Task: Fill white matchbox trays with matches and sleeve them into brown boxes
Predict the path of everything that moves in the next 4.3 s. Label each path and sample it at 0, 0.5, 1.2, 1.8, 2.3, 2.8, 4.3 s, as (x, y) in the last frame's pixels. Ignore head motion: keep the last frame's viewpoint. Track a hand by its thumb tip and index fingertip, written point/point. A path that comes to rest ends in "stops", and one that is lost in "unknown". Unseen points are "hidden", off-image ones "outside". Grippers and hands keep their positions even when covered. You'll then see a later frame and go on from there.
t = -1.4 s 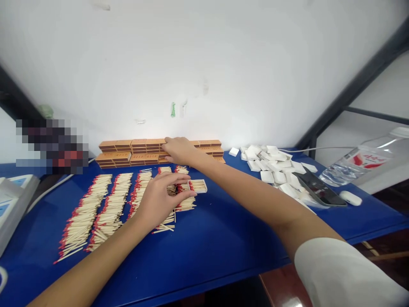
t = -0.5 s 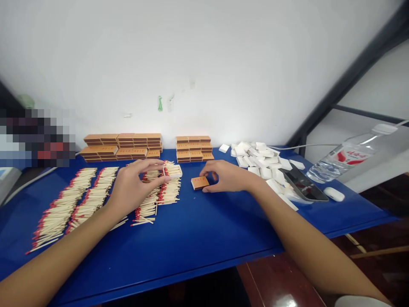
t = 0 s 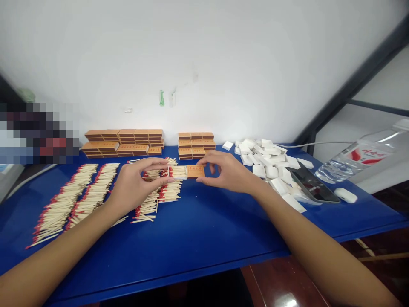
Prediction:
brown matchbox sleeve: (196, 171) (194, 169) (191, 170) (184, 174) (176, 192) (177, 195) (216, 149)
left hand: (175, 178)/(168, 163) (172, 176)/(167, 164) (172, 176)/(167, 164) (174, 180)/(169, 168) (176, 214)/(176, 185) (179, 222)/(183, 193) (163, 160)/(159, 161)
right hand: (198, 180)/(198, 170) (195, 178)/(195, 167) (192, 179)/(192, 167) (185, 185)/(186, 170) (182, 207)/(176, 186) (180, 212)/(174, 190) (215, 155)/(214, 146)

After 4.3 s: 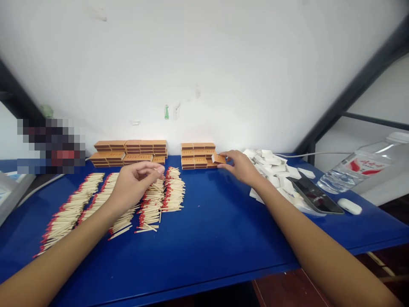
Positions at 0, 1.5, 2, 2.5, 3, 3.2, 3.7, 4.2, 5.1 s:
white matchbox tray: (256, 195) (250, 192) (182, 199) (169, 196) (173, 194) (171, 194) (166, 187) (163, 185) (167, 186)
left hand: (168, 170)/(165, 171) (151, 166)/(150, 162) (185, 205)/(185, 183) (178, 192)/(177, 181) (181, 192)/(180, 177) (181, 192)/(178, 177) (174, 186)/(170, 175) (172, 184)/(168, 174) (173, 189)/(170, 177)
right hand: (217, 165)/(217, 156) (249, 190)/(253, 182) (186, 198)/(189, 189) (184, 189)/(184, 180) (187, 190)/(188, 190) (187, 192)/(187, 194) (186, 188)/(187, 186) (183, 205)/(187, 204) (189, 193)/(193, 196)

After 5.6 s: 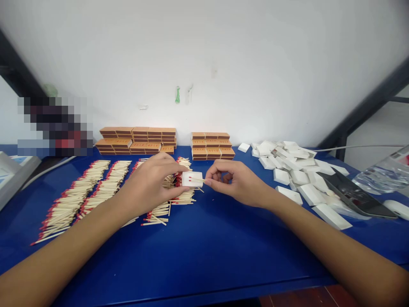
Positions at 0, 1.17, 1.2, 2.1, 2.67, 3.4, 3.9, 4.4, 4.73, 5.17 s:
white matchbox tray: (192, 179) (195, 183) (195, 182) (184, 166) (186, 168) (185, 167) (194, 178) (198, 185) (197, 187) (187, 169)
small bunch of red-tipped matches: hidden hidden hidden (199, 187) (197, 186) (203, 176) (200, 175) (199, 186) (197, 189) hidden
left hand: (191, 189)/(192, 174) (190, 191)/(192, 175) (190, 191)/(192, 175) (184, 173)/(179, 162) (186, 175)/(180, 163) (186, 175)/(179, 164) (191, 187)/(189, 171) (192, 190)/(198, 177) (193, 191)/(200, 178) (186, 177)/(181, 163)

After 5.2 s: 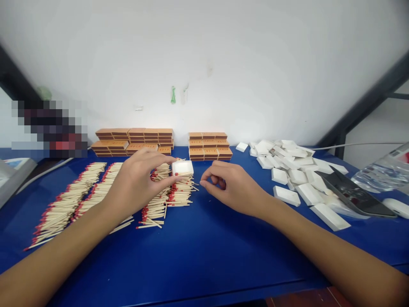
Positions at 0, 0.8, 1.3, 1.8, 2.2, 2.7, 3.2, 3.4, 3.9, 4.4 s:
white matchbox tray: (183, 169) (183, 169) (182, 170) (184, 173) (188, 177) (196, 186) (198, 186) (198, 187) stops
small bunch of red-tipped matches: hidden (193, 185) (194, 181) (195, 176) (203, 168) (198, 176) (197, 181) (197, 182) (196, 191) hidden
left hand: (182, 178)/(177, 163) (184, 176)/(177, 164) (182, 176)/(176, 163) (184, 180)/(179, 166) (187, 186)/(184, 170) (193, 194)/(195, 177) (194, 193)/(196, 188) (193, 193)/(196, 187) stops
right hand: (204, 181)/(205, 185) (202, 188)/(202, 190) (202, 186)/(204, 188) (197, 183)/(203, 188) (203, 173)/(211, 180) (198, 185)/(206, 187) (203, 188)/(208, 190) (204, 191)/(208, 192) (203, 194)/(204, 195) (194, 192)/(194, 194)

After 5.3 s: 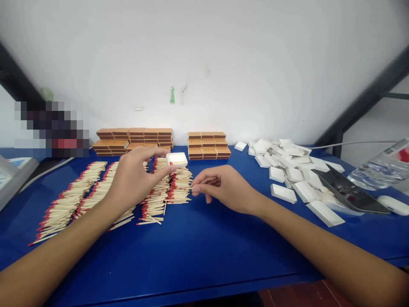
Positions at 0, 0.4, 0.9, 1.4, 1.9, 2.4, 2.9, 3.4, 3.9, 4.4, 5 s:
white matchbox tray: (177, 159) (180, 162) (179, 162) (179, 164) (183, 171) (195, 184) (180, 162) (183, 165) (182, 168) stops
small bunch of red-tipped matches: hidden (178, 208) (182, 210) (180, 208) (188, 195) (196, 186) (181, 165) (183, 168) (183, 171) stops
left hand: (179, 166)/(170, 156) (181, 169)/(172, 159) (181, 169)/(172, 158) (180, 170)/(173, 158) (183, 177)/(179, 163) (193, 193)/(193, 178) (179, 170)/(173, 158) (182, 172)/(175, 161) (181, 174)/(176, 162) (185, 175)/(179, 164) (184, 175)/(179, 164)
right hand: (191, 188)/(193, 189) (181, 210)/(189, 208) (189, 204)/(192, 207) (188, 213)/(190, 212) (193, 193)/(197, 195) (199, 182)/(203, 184) (193, 196)/(196, 195) (193, 201)/(196, 203) (195, 201)/(198, 204) (192, 203)/(194, 205) (191, 202)/(192, 204)

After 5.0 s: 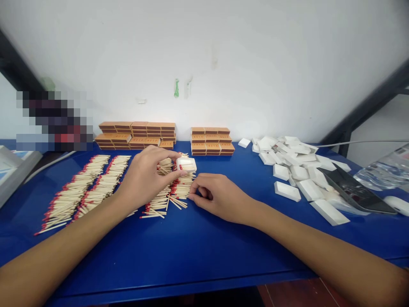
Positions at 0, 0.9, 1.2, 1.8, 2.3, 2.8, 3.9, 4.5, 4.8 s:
white matchbox tray: (187, 165) (186, 164) (185, 165) (185, 163) (185, 164) (193, 174) (188, 168) stops
small bunch of red-tipped matches: (187, 167) (186, 166) (186, 167) (186, 166) (185, 166) (193, 177) hidden hidden hidden
small bunch of red-tipped matches: hidden hidden (184, 198) (184, 196) (185, 199) (196, 171) (189, 170) stops
left hand: (187, 170)/(182, 159) (185, 170)/(180, 158) (183, 170)/(179, 158) (183, 171)/(179, 158) (184, 169)/(179, 158) (194, 181)/(189, 165) (188, 174)/(184, 161) stops
right hand: (194, 197)/(195, 200) (194, 196)/(197, 197) (194, 198)/(198, 200) (194, 197)/(195, 198) (196, 200)/(199, 201) (206, 174)/(209, 176) (194, 202)/(194, 205) (196, 198)/(195, 201) (197, 198)/(195, 200)

